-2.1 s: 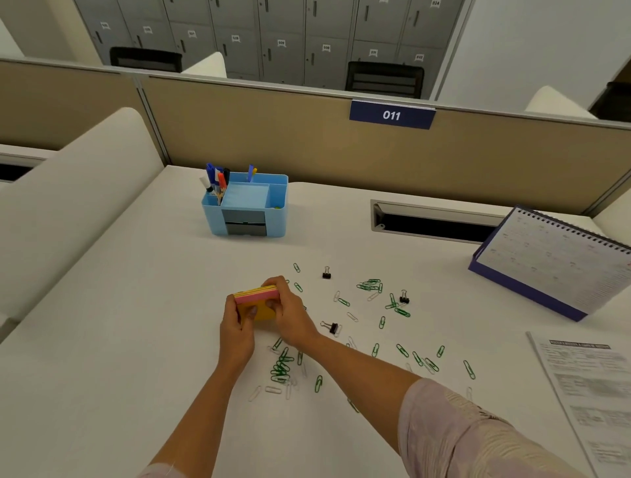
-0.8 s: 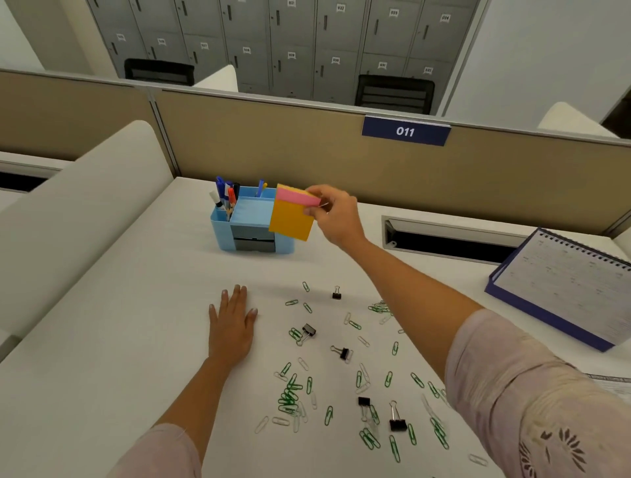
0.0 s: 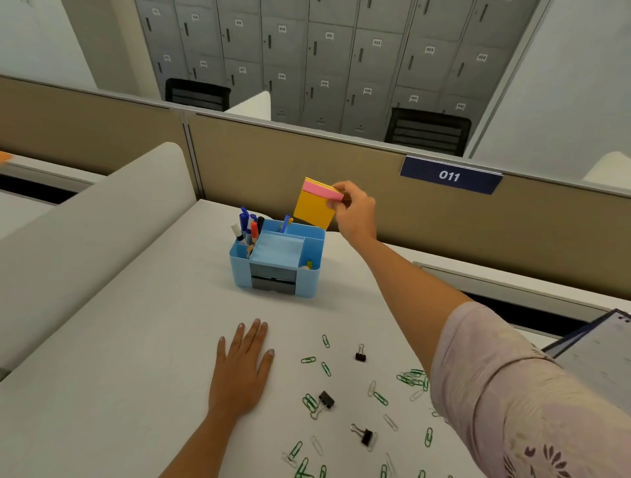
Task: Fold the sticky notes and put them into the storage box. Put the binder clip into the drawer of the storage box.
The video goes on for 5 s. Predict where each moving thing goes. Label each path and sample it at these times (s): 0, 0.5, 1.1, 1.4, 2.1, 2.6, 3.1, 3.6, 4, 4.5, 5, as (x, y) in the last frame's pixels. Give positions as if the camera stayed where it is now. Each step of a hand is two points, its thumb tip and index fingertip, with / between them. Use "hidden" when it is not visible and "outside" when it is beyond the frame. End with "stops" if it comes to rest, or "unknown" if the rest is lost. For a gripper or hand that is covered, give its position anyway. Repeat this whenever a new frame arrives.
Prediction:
yellow and pink sticky notes: (317, 204) (306, 218) (309, 231) stops
left hand: (268, 351)/(261, 320) (268, 350)/(264, 321) (269, 349)/(264, 320) (269, 349)/(264, 320) (267, 356)/(260, 326) (254, 422)/(252, 382) (248, 473)/(247, 423) stops
right hand: (334, 197)/(331, 191) (318, 210)/(314, 206) (325, 226)/(325, 217) (327, 227)/(328, 220) (330, 328)/(325, 317) (346, 422)/(341, 398) outside/(407, 473) outside outside outside outside

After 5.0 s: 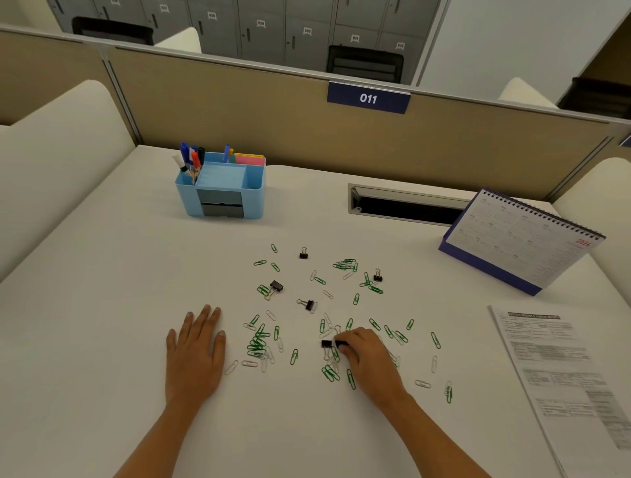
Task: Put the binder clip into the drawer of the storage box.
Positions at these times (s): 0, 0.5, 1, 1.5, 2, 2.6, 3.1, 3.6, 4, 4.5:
left hand: (219, 333)/(215, 310) (225, 316)/(220, 295) (230, 240)/(226, 230) (216, 206)/(228, 210) (205, 204)/(225, 205) (200, 208)/(224, 208) (197, 218)/(219, 226) (234, 268)/(223, 252) (226, 291)/(217, 269) (227, 290)/(218, 269)
right hand: (344, 344)/(336, 338) (339, 327)/(333, 322) (306, 279)/(306, 265) (307, 271)/(310, 255) (307, 272)/(309, 256) (307, 272)/(308, 257) (306, 272)/(308, 260) (304, 256)/(297, 244) (304, 256)/(297, 256) (280, 278)/(273, 270)

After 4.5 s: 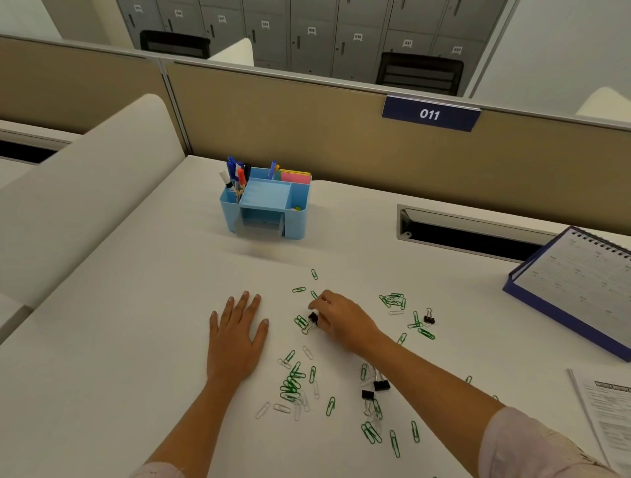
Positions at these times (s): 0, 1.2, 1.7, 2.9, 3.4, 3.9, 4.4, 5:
large black binder clip: (382, 384) (382, 384) (382, 384) (382, 384) (382, 384) (379, 388) (373, 371) (329, 303)
black binder clip: (314, 317) (270, 216) hidden (266, 221) stops
small black binder clip: (429, 318) hidden hidden (435, 325) (399, 354) hidden hidden hidden
right hand: (320, 311)/(312, 301) (261, 219)/(266, 211) (260, 217)/(268, 203) (428, 326)/(422, 325) (394, 358)/(385, 344) (376, 387)/(366, 374) (373, 367)/(368, 360) (322, 288)/(317, 290)

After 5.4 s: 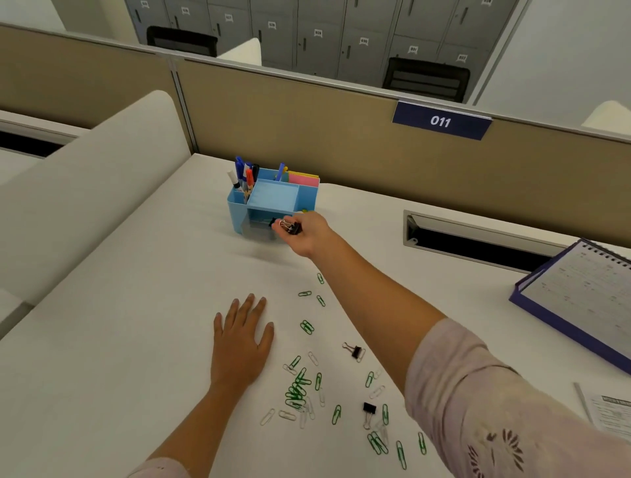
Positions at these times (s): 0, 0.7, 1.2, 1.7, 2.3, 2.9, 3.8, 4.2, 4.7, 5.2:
black binder clip: (355, 351) (355, 351) (355, 352) (363, 376) (365, 405) (353, 390) (310, 265) (276, 218) hidden hidden
black binder clip: (369, 409) (369, 409) (369, 409) (369, 409) (369, 411) (353, 395) (312, 267) (278, 219) hidden hidden
right hand: (283, 220)/(287, 216) (297, 249)/(297, 247) (342, 357)/(344, 338) (358, 383)/(347, 364) (353, 410)/(353, 397) (354, 387)/(351, 383) (317, 249)/(299, 253) (273, 201)/(280, 207) (267, 224)/(262, 215) (275, 244)/(270, 230)

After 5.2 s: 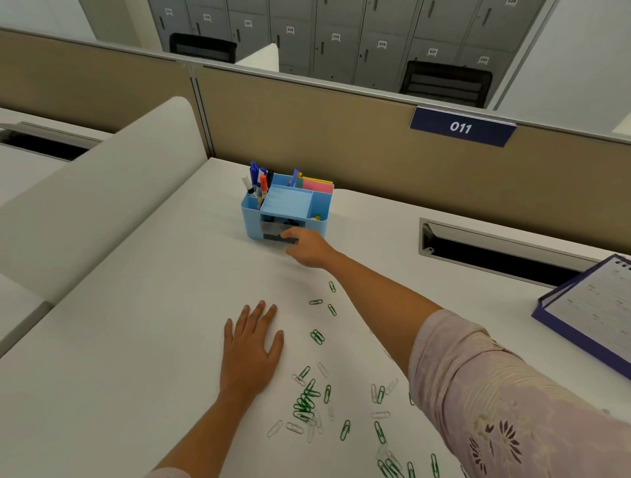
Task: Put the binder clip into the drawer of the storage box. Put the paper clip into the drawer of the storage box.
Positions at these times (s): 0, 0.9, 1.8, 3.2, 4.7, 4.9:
translucent grey drawer: hidden (281, 234) (278, 250) stops
bunch of green and white paper clips: (306, 403) (306, 403) (306, 403) (309, 404) (357, 396) (368, 397)
left hand: (278, 331)/(272, 304) (278, 330)/(272, 303) (278, 331)/(272, 304) (307, 406)/(292, 353) (338, 385)/(332, 340) (313, 371)/(306, 330)
right hand: (287, 251)/(282, 236) (284, 252)/(284, 226) (289, 287)/(288, 273) outside/(545, 451) (386, 407)/(385, 360) (413, 462)/(415, 398)

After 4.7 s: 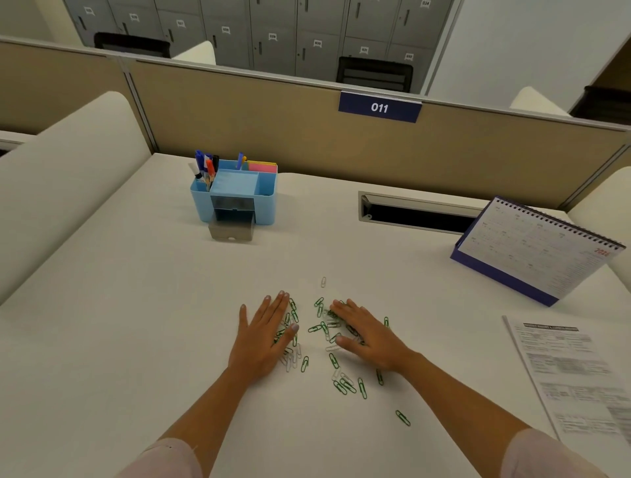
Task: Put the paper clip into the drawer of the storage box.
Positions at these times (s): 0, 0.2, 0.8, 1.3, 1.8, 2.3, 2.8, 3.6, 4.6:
bunch of green and white paper clips: (314, 337) (323, 336) (318, 337) (299, 330) (291, 332) (289, 333) (292, 325) (261, 233) (230, 222)
left hand: (294, 325)/(287, 293) (272, 317)/(263, 288) (243, 311)/(228, 287) (242, 309)/(229, 287) (241, 308)/(230, 287) (241, 309)/(229, 286) (236, 297)/(229, 279) (235, 289)/(228, 270) (236, 289)/(229, 270)
right hand: (336, 337)/(333, 302) (360, 372)/(358, 325) (329, 355)/(338, 303) (298, 327)/(299, 297) (276, 355)/(287, 308) (292, 327)/(285, 326) (291, 322)/(286, 320) (258, 234)/(253, 233) (237, 213)/(229, 210)

